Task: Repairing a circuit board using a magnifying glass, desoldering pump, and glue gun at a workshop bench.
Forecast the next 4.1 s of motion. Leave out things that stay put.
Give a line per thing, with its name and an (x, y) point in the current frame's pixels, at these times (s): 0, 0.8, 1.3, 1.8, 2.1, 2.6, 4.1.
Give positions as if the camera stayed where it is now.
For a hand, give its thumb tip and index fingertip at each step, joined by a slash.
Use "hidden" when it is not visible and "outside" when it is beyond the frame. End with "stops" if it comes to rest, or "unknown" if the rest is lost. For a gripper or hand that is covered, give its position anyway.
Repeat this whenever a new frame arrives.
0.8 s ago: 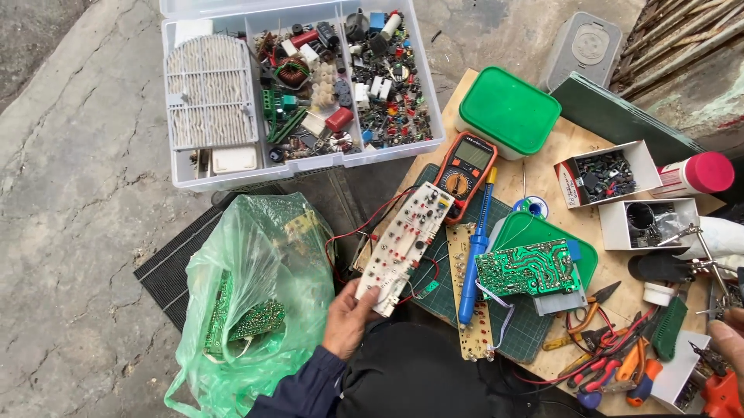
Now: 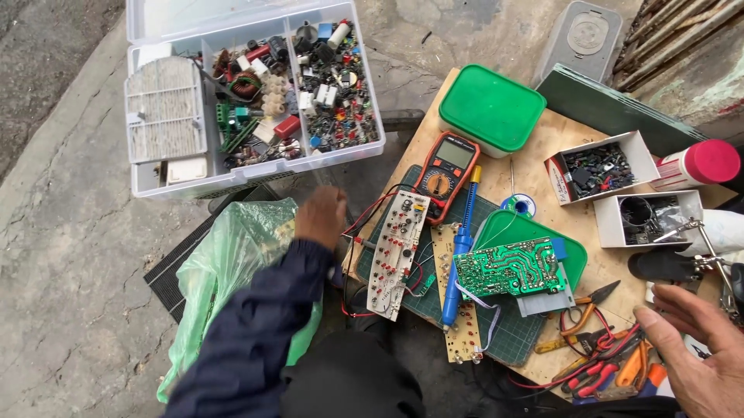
tiny electronic component with wire leads: hidden hidden hidden hidden hidden (625, 258) (567, 320)
left hand: (343, 204)/(342, 204) (361, 151)/(359, 157) (349, 156)/(345, 165) (355, 173)/(353, 166) (389, 169)/(383, 169) (657, 223)/(635, 218) (557, 332)/(554, 323)
right hand: (638, 311)/(656, 285) (656, 361)/(680, 330) unknown

